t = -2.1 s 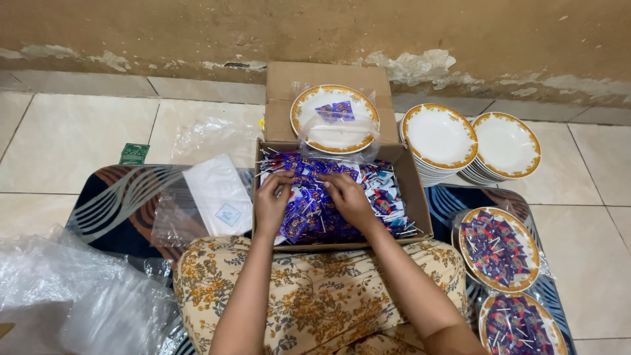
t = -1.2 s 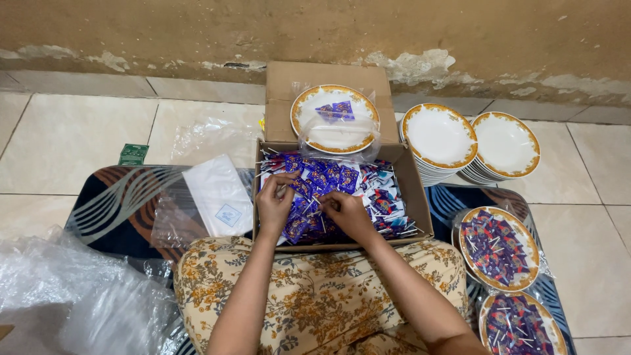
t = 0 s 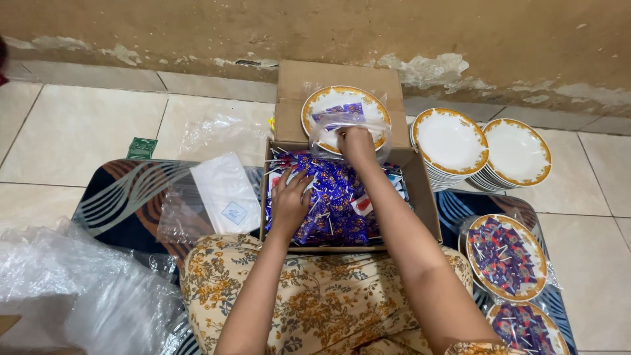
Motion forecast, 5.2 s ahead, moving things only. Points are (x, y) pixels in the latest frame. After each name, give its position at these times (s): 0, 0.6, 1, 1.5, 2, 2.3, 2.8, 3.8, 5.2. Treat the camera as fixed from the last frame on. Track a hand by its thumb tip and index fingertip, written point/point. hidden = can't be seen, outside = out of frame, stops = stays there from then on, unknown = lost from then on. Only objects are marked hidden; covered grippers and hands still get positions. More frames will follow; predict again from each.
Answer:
purple-wrapped lollipop: hidden hidden hidden (327, 180) (310, 180) (322, 168) (345, 130) (339, 111) (340, 110)
left hand: (309, 191)/(313, 178) (305, 191)/(309, 184) (298, 186)/(302, 182) (313, 193)/(311, 188) (297, 182)/(298, 181) (298, 178)/(302, 181) (301, 187)/(303, 182) (303, 192)/(297, 176) (314, 189)/(315, 187)
right hand: (340, 136)/(337, 135) (336, 141)/(333, 138) (338, 179)/(336, 174) (338, 175)/(342, 167) (322, 195)/(323, 188) (343, 181)/(342, 179) (350, 142)/(353, 146) (344, 136)/(350, 135) (323, 172)/(325, 159)

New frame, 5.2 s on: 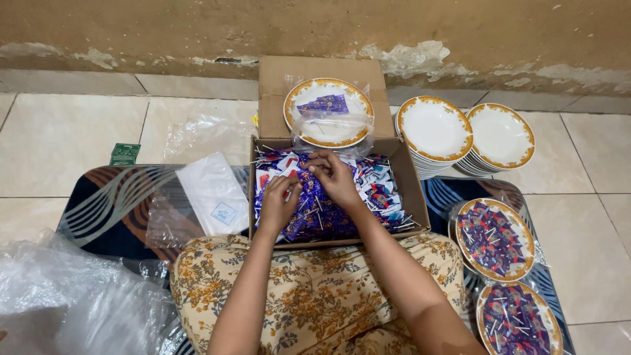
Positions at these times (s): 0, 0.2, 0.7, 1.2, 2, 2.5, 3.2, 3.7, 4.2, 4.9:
purple-wrapped lollipop: (292, 174) (298, 173) (287, 172) (331, 134) (327, 107) (327, 102) (327, 102) (327, 102) hidden hidden
purple-wrapped lollipop: hidden hidden hidden hidden hidden hidden (285, 173) (313, 159) (313, 125) (313, 120)
left hand: (300, 185)/(301, 183) (293, 182)/(294, 183) (284, 178)/(285, 178) (281, 180)/(282, 172) (288, 185)/(288, 174) (282, 178)/(282, 178) (285, 180)/(270, 168) (279, 177)/(279, 167) (287, 186)/(287, 178) (290, 187)/(287, 173)
right hand: (308, 168)/(309, 155) (306, 178)/(314, 155) (310, 187)/(306, 183) (344, 157)/(346, 157) (325, 123)/(332, 131) (318, 160)/(316, 157) (305, 192)/(305, 188) (329, 182)/(330, 180) (326, 136)/(323, 133) (314, 135)/(315, 132)

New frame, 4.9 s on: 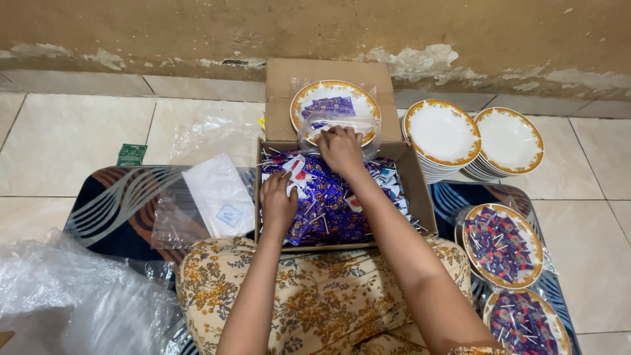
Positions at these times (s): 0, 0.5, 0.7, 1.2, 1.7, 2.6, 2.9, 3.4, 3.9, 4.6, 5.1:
purple-wrapped lollipop: hidden (295, 177) (296, 173) (296, 179) (314, 188) (354, 115) (352, 107) (356, 102) stops
left hand: (295, 190)/(291, 175) (299, 187)/(294, 175) (299, 182)/(292, 173) (285, 177)/(282, 173) (289, 177)/(293, 171) (291, 184)/(290, 178) (292, 184)/(292, 179) (292, 185)/(292, 180) (292, 186)/(293, 181) (287, 178)/(293, 170) (295, 180)/(296, 172)
right hand: (319, 138)/(321, 135) (328, 180)/(324, 178) (333, 188)/(329, 186) (339, 187)/(334, 182) (336, 188)/(332, 185) (352, 129)/(349, 126) (340, 131)/(343, 130) (348, 129)/(355, 135) (338, 130)/(351, 137) (338, 188)/(336, 175) (320, 191)/(330, 170)

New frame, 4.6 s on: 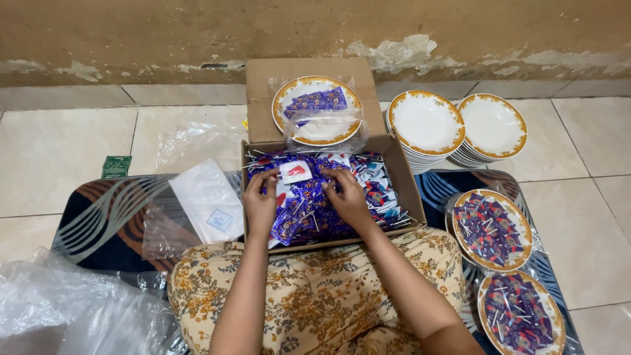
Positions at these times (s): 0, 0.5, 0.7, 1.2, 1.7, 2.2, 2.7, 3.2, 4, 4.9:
purple-wrapped lollipop: (295, 172) (302, 176) (307, 177) (305, 177) (288, 178) (328, 131) (322, 106) (316, 94) stops
left hand: (272, 179)/(278, 171) (281, 181)/(282, 173) (286, 184)/(283, 179) (295, 186)/(295, 179) (273, 176)/(273, 173) (277, 177)/(280, 176) (281, 181)/(285, 179) (283, 184)/(287, 181) (290, 192)/(287, 181) (284, 189)/(282, 185)
right hand: (324, 186)/(322, 173) (308, 190)/(316, 168) (314, 180)/(321, 171) (299, 181)/(303, 162) (307, 192)/(306, 187) (341, 153)/(342, 150) (328, 127)/(324, 126) (323, 120)/(325, 125) (319, 151)/(319, 131) (317, 196)/(313, 184)

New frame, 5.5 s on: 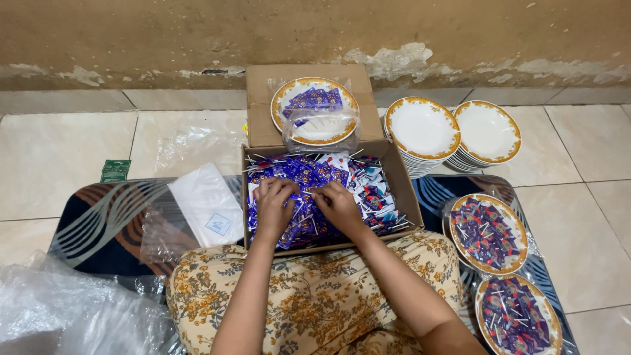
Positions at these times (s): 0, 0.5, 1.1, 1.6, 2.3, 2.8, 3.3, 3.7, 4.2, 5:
purple-wrapped lollipop: (289, 187) (318, 144) (303, 116) (298, 102) (298, 102) (298, 102) (298, 102) hidden hidden hidden
purple-wrapped lollipop: hidden hidden hidden hidden hidden (268, 177) (284, 178) (314, 135) (303, 116) (303, 106)
left hand: (291, 199)/(298, 195) (282, 193)/(281, 183) (283, 194)/(284, 189) (288, 198)/(278, 189) (283, 185)/(284, 182) (254, 182)/(251, 179) (274, 183)/(265, 179) (273, 188)/(268, 182) (283, 195)/(277, 184) (274, 189)/(275, 185)
right hand: (313, 195)/(312, 193) (337, 164)/(338, 163) (316, 128)/(314, 126) (317, 142)/(313, 137) (319, 189)/(317, 189) (301, 198)/(299, 186) (306, 195)/(304, 191) (327, 157)/(327, 153) (316, 131)/(313, 126) (322, 164)/(317, 155)

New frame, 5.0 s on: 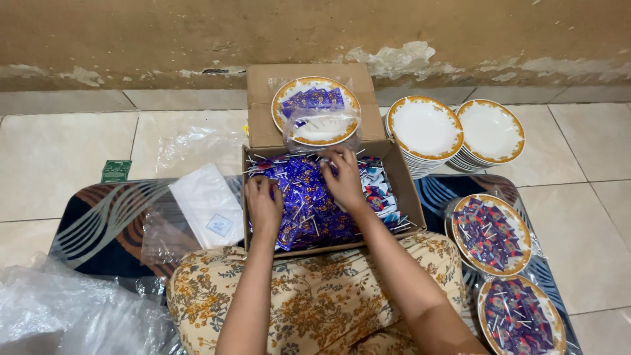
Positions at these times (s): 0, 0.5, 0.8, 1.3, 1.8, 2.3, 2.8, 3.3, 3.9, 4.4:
purple-wrapped lollipop: hidden (277, 178) (282, 178) (300, 174) (314, 126) (316, 110) (320, 100) stops
left hand: (275, 189)/(275, 185) (270, 182)/(269, 186) (271, 181)/(270, 188) (282, 185)/(283, 188) (286, 190)/(284, 188) (286, 192)/(283, 189) stops
right hand: (323, 164)/(318, 154) (310, 203)/(307, 191) (305, 204)/(303, 187) (317, 194)/(315, 191) (328, 145)/(329, 142) (326, 131)/(319, 129) (329, 124)/(326, 123) (320, 127)/(327, 133) (297, 137)/(293, 132) (309, 131)/(317, 129)

